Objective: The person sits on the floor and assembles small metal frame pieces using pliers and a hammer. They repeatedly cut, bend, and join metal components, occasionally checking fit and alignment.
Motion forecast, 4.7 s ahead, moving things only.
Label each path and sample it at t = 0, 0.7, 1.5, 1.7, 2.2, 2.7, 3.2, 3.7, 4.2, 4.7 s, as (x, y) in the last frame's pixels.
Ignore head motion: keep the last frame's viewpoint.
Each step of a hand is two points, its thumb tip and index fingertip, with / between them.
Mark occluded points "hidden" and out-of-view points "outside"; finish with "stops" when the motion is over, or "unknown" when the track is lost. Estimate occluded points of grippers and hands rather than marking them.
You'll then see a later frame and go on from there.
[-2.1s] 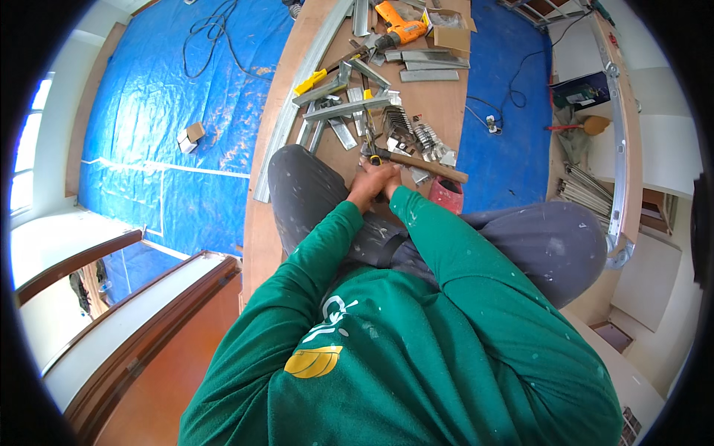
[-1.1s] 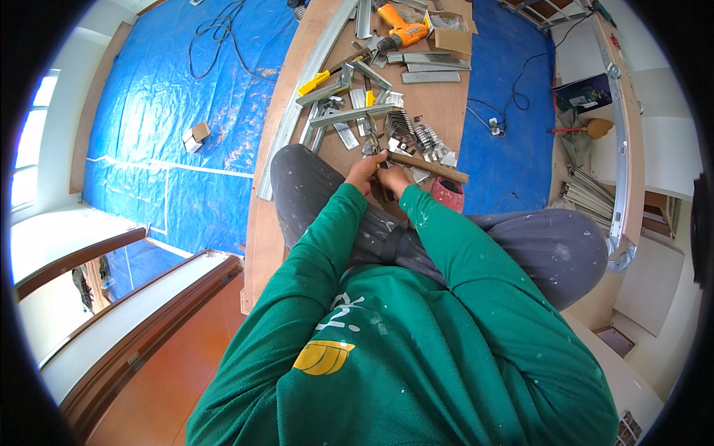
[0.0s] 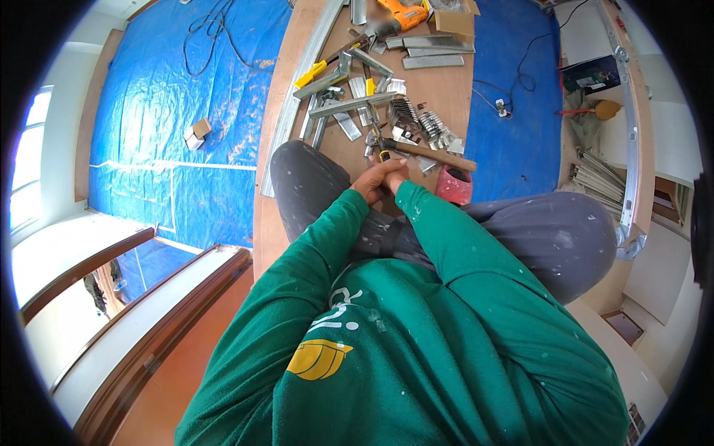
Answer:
yellow and black tin snips: (383, 151) (377, 152) (344, 97) (354, 87) (364, 82) (320, 58) (296, 71) (286, 75) (253, 90) (270, 77)
short galvanized metal channel: (353, 104) (353, 104) (298, 66) (316, 65) (330, 70) (205, 52) (189, 55) (169, 64) (146, 106) (161, 74)
left hand: (402, 158)/(404, 165) (400, 158)/(397, 167) (310, 106)/(282, 89) (315, 113)/(279, 102) (315, 124)/(289, 80) (233, 94)/(218, 76) (157, 105)/(190, 67) (133, 121)/(176, 81) (118, 134)/(165, 86) (147, 105)/(163, 112)
right hand: (368, 159)/(385, 167) (368, 160)/(382, 167) (343, 112)/(357, 108) (346, 102)/(355, 87) (348, 81)/(348, 49) (326, 82)/(326, 45) (309, 90)/(300, 52) (300, 97)/(294, 57) (280, 111)/(278, 69) (280, 104)/(286, 66)

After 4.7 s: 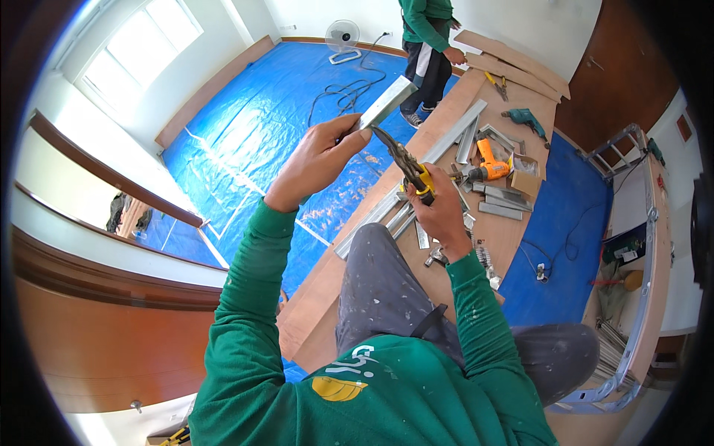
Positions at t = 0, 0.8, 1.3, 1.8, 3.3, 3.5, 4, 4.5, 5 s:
yellow and black tin snips: (409, 167) (403, 174) (402, 176) (401, 180) (396, 188) stops
short galvanized metal channel: (368, 119) (365, 124) (365, 126) (368, 130) (369, 138) (368, 138) (368, 138) (368, 138) (374, 146)
left hand: (370, 131)/(360, 140) (361, 136)/(357, 138) (362, 137)/(353, 144) (365, 141)/(353, 149) (368, 149)/(357, 151) (367, 149)/(353, 154) (365, 148)/(353, 154) (367, 149)/(355, 154) (370, 166)/(370, 148)
right hand: (408, 187)/(421, 166) (400, 192)/(409, 178) (397, 194)/(405, 187) (397, 197)/(404, 189) (390, 206)/(398, 199) (391, 206)/(399, 199) (394, 204)/(402, 195) (391, 206)/(400, 200) (394, 208)/(404, 206)

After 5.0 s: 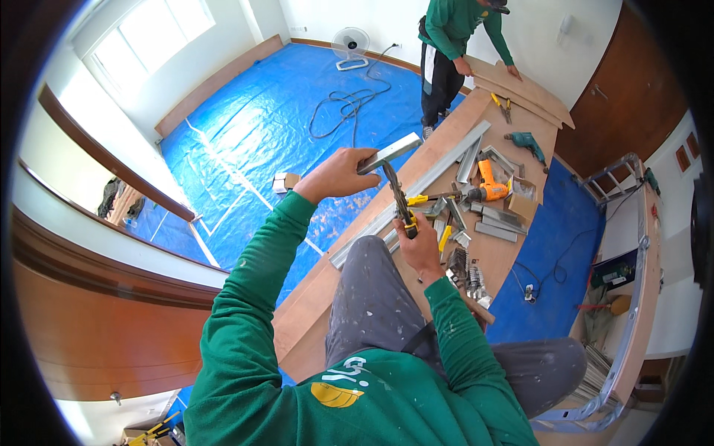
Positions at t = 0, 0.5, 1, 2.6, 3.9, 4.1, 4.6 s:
yellow and black tin snips: (400, 203) (408, 212) (415, 213) (428, 274) (429, 273) (426, 273) (428, 280)
short galvanized metal channel: (379, 158) (390, 170) (397, 173) (422, 232) (422, 232) (424, 227) (434, 208)
left hand: (377, 179)/(378, 160) (381, 187)/(390, 171) (391, 190)/(396, 173) (434, 281)/(433, 295) (422, 267)/(416, 254) (409, 231)/(413, 221) (410, 216)/(412, 210)
right hand: (395, 222)/(404, 221) (403, 230)/(411, 232) (407, 231)/(418, 235) (414, 274)/(415, 290) (416, 277)/(417, 294) (414, 276)/(416, 290) (416, 291)/(437, 291)

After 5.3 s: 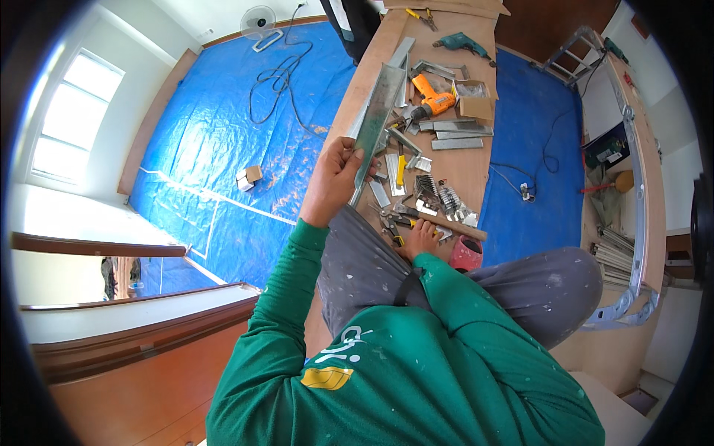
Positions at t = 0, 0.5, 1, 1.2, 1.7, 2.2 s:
yellow and black tin snips: (394, 226) (394, 226) (394, 226) (394, 226) (391, 206) (343, 130)
short galvanized metal channel: (374, 128) (355, 122) (344, 114) (347, 111) (335, 108) (262, 129)
left hand: (362, 150)/(365, 148) (353, 150)/(356, 145) (352, 155)/(344, 146) (349, 155)/(342, 147) (336, 157)/(327, 149) (285, 176)/(289, 163)
right hand: (393, 248)/(421, 221) (395, 248)/(424, 219) (402, 245)/(422, 223) (407, 235)/(419, 223) (395, 225)/(399, 213) (357, 161)/(351, 132)

